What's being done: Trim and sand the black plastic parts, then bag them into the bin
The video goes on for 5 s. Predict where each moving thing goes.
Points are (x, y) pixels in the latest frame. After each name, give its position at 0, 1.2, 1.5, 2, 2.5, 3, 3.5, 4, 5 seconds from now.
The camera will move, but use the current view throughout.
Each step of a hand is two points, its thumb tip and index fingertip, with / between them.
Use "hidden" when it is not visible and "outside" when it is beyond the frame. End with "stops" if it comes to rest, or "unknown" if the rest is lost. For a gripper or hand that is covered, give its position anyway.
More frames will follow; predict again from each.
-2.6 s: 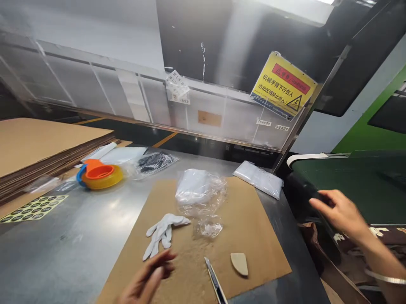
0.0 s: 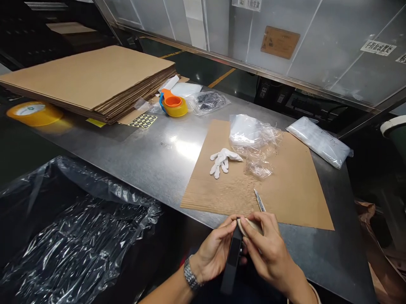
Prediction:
black plastic housing: (233, 258) (222, 236) (236, 242) (243, 248) (244, 256) (243, 260) (244, 262) (242, 265) (242, 265)
beige wedge-shaped sanding block: (243, 226) (259, 234) (279, 203) (283, 203) stops
left hand: (239, 223)/(246, 220) (223, 201)/(235, 199) (236, 217)/(236, 200) (243, 245)/(244, 222) (244, 258)/(244, 231) (244, 262)/(244, 235) (239, 261)/(243, 237) (240, 268)/(244, 241) (238, 271)/(242, 243)
right hand: (252, 238)/(239, 218) (262, 245)/(259, 231) (278, 203)/(277, 194) (254, 244)/(249, 225) (257, 258)/(246, 236) (255, 261)/(253, 249) (251, 259)/(246, 248) (252, 263)/(248, 257) (253, 260)/(254, 264)

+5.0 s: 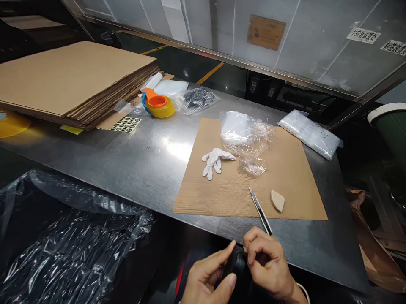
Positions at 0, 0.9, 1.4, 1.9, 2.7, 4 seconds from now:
cream utility knife: (260, 211) (257, 201) (254, 248) (249, 257) (251, 262) (253, 269)
left hand: (234, 277)/(238, 246) (230, 281)/(242, 274) (233, 271)/(244, 271) (237, 274)/(243, 277) (238, 279)/(246, 279) (240, 293)/(246, 283)
right hand: (248, 262)/(250, 268) (259, 205)/(256, 206) (257, 247)/(270, 265) (251, 255)/(270, 272) (253, 257)/(273, 276) (255, 263)/(276, 282)

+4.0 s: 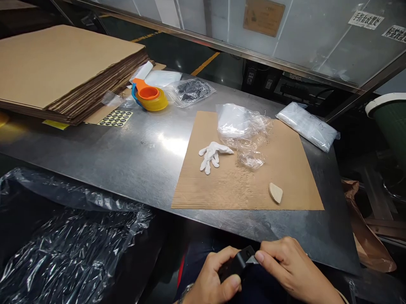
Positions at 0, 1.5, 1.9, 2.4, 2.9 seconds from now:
black plastic housing: (237, 265) (236, 262) (235, 263) (234, 262) (229, 256)
cream utility knife: (254, 259) (268, 285) (269, 284) (270, 288) (258, 182)
left hand: (241, 282)/(246, 272) (240, 284)/(244, 247) (240, 286)/(241, 246) (239, 295)/(239, 247) (224, 220)/(249, 234)
right hand: (255, 253)/(276, 270) (252, 268)/(248, 273) (253, 268)/(251, 274) (254, 271)/(251, 282) (263, 190)/(257, 180)

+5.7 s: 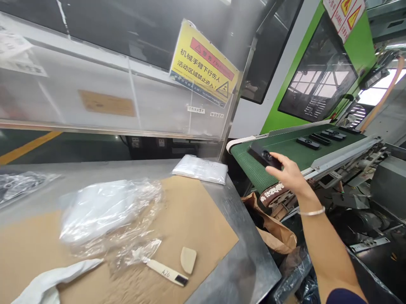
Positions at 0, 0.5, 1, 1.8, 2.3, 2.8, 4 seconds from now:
black plastic housing: (265, 157) outside outside outside outside hidden hidden
beige wedge-shaped sanding block: (188, 259) (188, 259) (188, 259) (188, 256) hidden outside outside
right hand: (267, 166)/(270, 154) outside outside (177, 266)/(181, 251) unknown

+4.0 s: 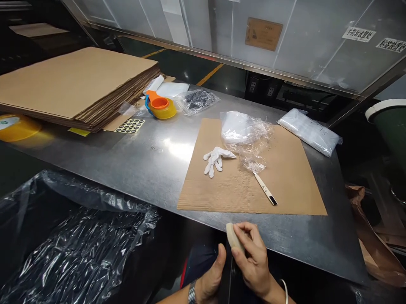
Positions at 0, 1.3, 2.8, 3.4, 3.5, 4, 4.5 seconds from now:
black plastic housing: (229, 272) (226, 242) (221, 249) (231, 230) (236, 242) (226, 250) (228, 252)
beige wedge-shaped sanding block: (234, 240) (237, 259) (249, 193) stops
left hand: (226, 245)/(254, 243) (219, 212)/(231, 208) (221, 213)/(237, 209) (231, 239)/(227, 208) (228, 235)/(232, 226) (223, 229)/(237, 279) (225, 234)/(246, 266)
right hand: (238, 248)/(236, 224) (239, 275)/(224, 256) (248, 194)/(248, 185) (237, 224)/(234, 207) (243, 216)/(237, 205) (245, 226)/(241, 213) (246, 235)/(243, 224)

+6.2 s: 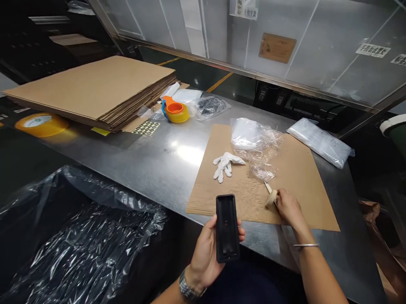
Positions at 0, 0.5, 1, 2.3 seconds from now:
black plastic housing: (227, 228) (227, 223) (224, 221) (214, 223)
cream utility knife: (270, 190) (270, 187) (294, 207) (244, 254)
left hand: (221, 215)/(239, 218) (219, 211)/(236, 212) (214, 206)/(231, 206) (200, 212)/(222, 210)
right hand: (277, 195)/(274, 196) (272, 192)/(275, 193) (292, 212)/(289, 203) (251, 266)/(249, 247)

